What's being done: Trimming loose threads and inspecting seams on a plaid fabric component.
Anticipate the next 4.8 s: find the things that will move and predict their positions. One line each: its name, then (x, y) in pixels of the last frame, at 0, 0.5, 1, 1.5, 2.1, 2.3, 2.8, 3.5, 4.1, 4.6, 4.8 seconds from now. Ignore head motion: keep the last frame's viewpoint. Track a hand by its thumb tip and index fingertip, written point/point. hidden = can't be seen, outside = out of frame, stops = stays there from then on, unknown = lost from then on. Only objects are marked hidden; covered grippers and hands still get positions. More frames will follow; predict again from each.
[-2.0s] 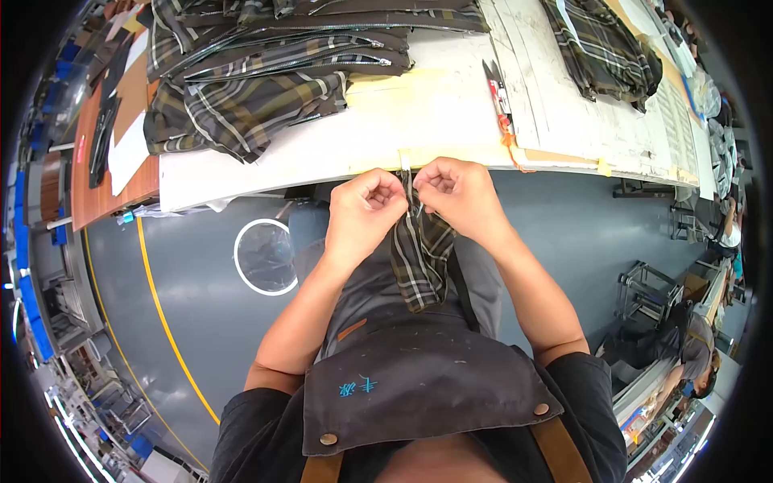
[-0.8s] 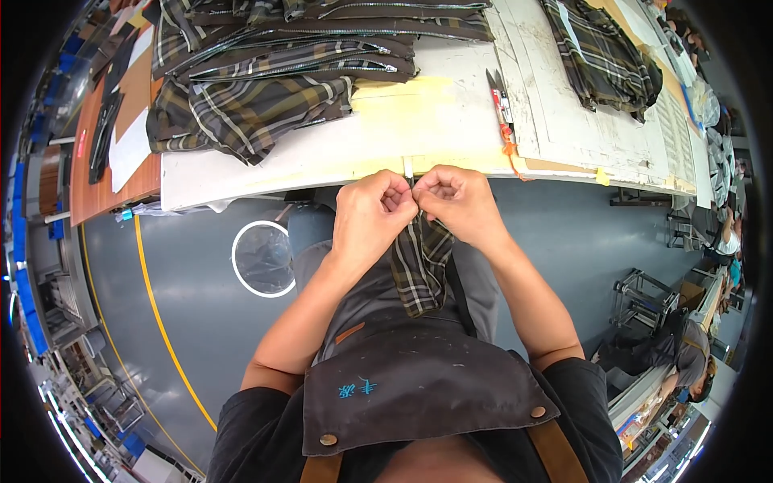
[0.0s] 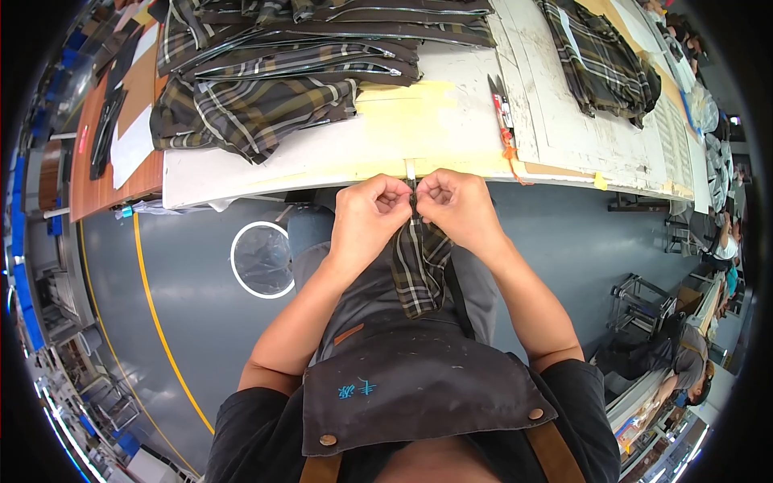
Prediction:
red-handled thread snips: (502, 111) (502, 111) (502, 111) (502, 111) (452, 242) (443, 239) (441, 234) (439, 228) (490, 138) (482, 114) (482, 114)
right hand: (421, 198)/(422, 197) (422, 198)/(423, 196) (425, 196)/(421, 196) (510, 108)/(523, 88) (458, 211)/(422, 242) (451, 205)/(425, 245) unknown

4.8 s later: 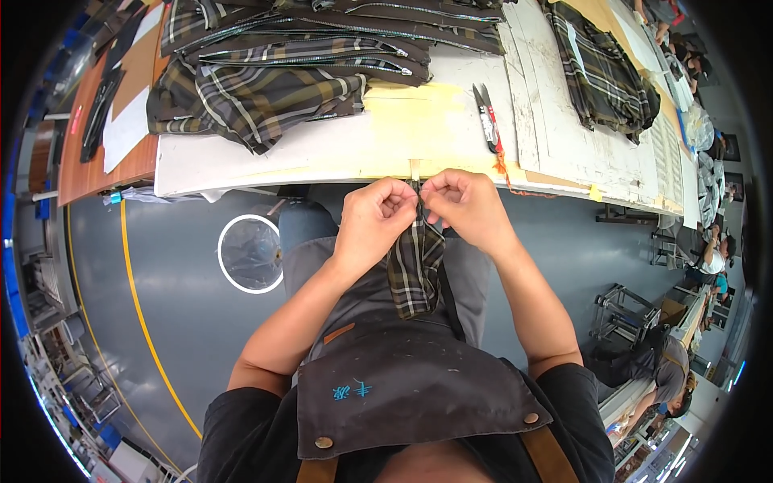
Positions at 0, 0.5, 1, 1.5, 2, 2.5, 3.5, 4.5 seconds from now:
red-handled thread snips: (488, 120) (488, 120) (488, 120) (488, 120) (488, 120) (488, 120) (447, 220) (438, 215)
right hand: (425, 194)/(424, 196) (425, 196)/(424, 196) (426, 196)/(426, 196) (427, 193)/(430, 190) (428, 195)/(428, 192) (430, 190)/(429, 188) (459, 207)/(436, 237) (450, 201)/(429, 228)

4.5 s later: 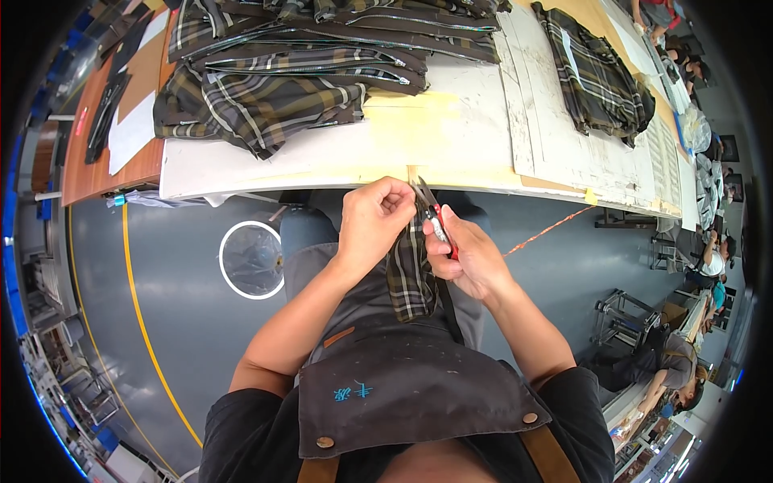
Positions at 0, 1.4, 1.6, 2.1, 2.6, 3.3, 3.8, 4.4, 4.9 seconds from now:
red-handled thread snips: (436, 220) (489, 135) stops
left hand: (409, 201)/(407, 198) (408, 206)/(412, 200) (408, 204)/(410, 195) (408, 201)/(418, 198) (410, 200)/(419, 189) (411, 200)/(426, 193) (412, 197)/(428, 191) (411, 195)/(424, 194) (406, 201)/(407, 204)
right hand: (448, 206)/(428, 232) (419, 202)/(426, 197) (420, 213)/(426, 201) (425, 197)/(431, 194) (426, 206)/(429, 204) (428, 207)/(431, 202) (425, 192)/(430, 196) (424, 190)/(423, 198) (413, 222)/(421, 212)

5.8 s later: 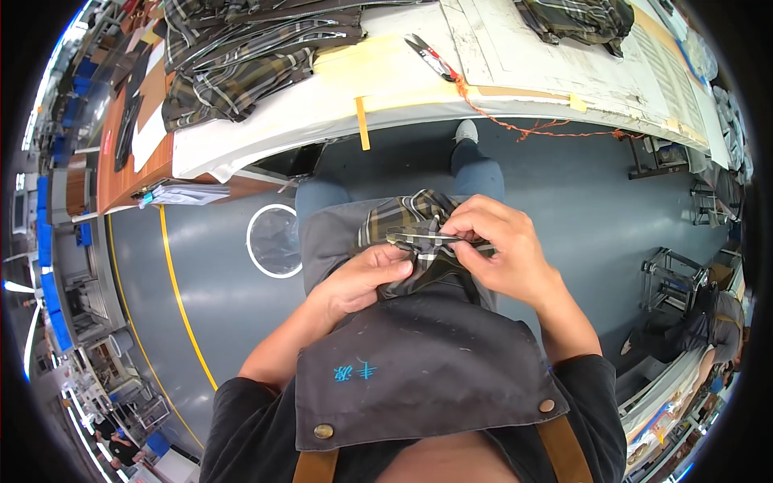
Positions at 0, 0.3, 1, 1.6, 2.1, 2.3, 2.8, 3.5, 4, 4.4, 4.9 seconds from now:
olive plaid zippered fabric piece: (417, 242) (417, 243) (398, 250) (380, 258) (384, 248) (223, 12) outside hidden hidden hidden hidden
olive plaid zippered fabric piece: (576, 17) (576, 17) (576, 17) (576, 17) (576, 17) (576, 17) (558, 4) (603, 32) (498, 161) (413, 203) (431, 200)
left hand: (407, 272)/(426, 254) (374, 275)/(428, 232) (363, 230)/(379, 231) (350, 234)/(390, 203) (351, 257)/(325, 185) (167, 89)/(150, 70) outside outside (390, 197)/(443, 185) (384, 222)/(379, 196) (366, 209)/(370, 195)
right hand: (461, 238)/(454, 227) (461, 230)/(458, 218) (390, 249)/(376, 223) (388, 238)/(362, 208) (425, 193)/(406, 171) outside (531, 8)/outside unknown

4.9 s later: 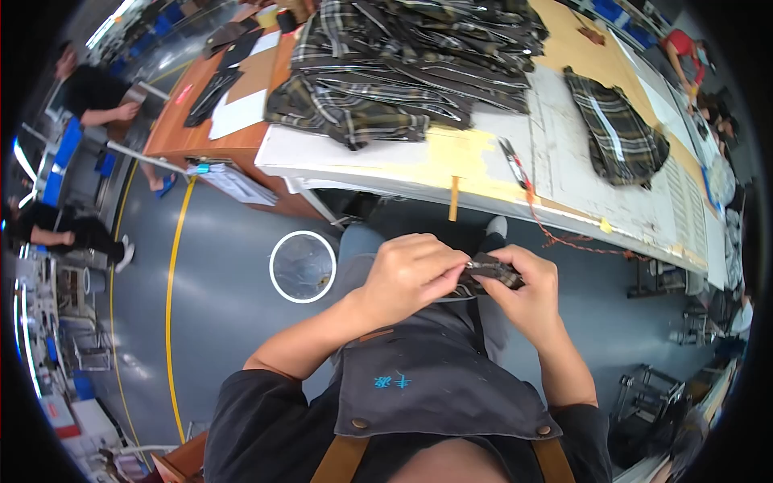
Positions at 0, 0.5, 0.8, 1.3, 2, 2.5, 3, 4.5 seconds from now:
olive plaid zippered fabric piece: (481, 275) (458, 273) (455, 267) (450, 271) (439, 279) (443, 282) (443, 276) (443, 251)
left hand: (453, 266)/(465, 255) (391, 256)/(394, 245) (436, 266)/(431, 254) (437, 270)/(441, 257) (417, 251)/(439, 253) (438, 246)/(453, 251) (440, 234)/(452, 243) (442, 209)/(437, 205)
right hand: (481, 275)/(487, 261) (501, 272)/(507, 262) (467, 271)/(470, 252) (462, 269)/(466, 253) (455, 263)/(456, 249) (460, 250)/(462, 250) (460, 243)/(462, 247) (455, 225)/(461, 222)

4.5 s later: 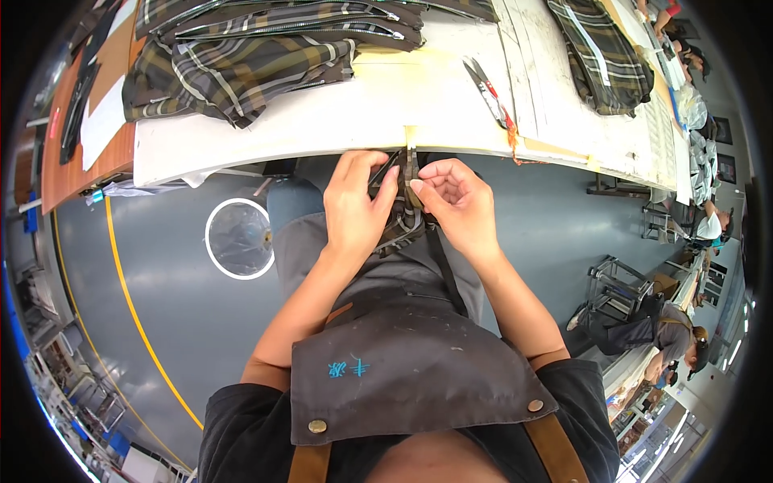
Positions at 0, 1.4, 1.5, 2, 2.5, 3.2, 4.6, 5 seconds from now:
red-handled thread snips: (489, 94) (489, 94) (489, 94) (489, 94) (489, 94) (468, 154) (491, 105) (491, 105)
left hand: (392, 167)/(384, 161) (402, 175)/(404, 172) (400, 172)/(402, 171) stops
right hand: (415, 186)/(421, 178) (417, 180)/(419, 174) (417, 179)/(419, 174) (419, 170)/(419, 167) (420, 161)/(423, 158) (461, 146)/(450, 142) (419, 167)/(429, 167) (419, 185)/(426, 171)

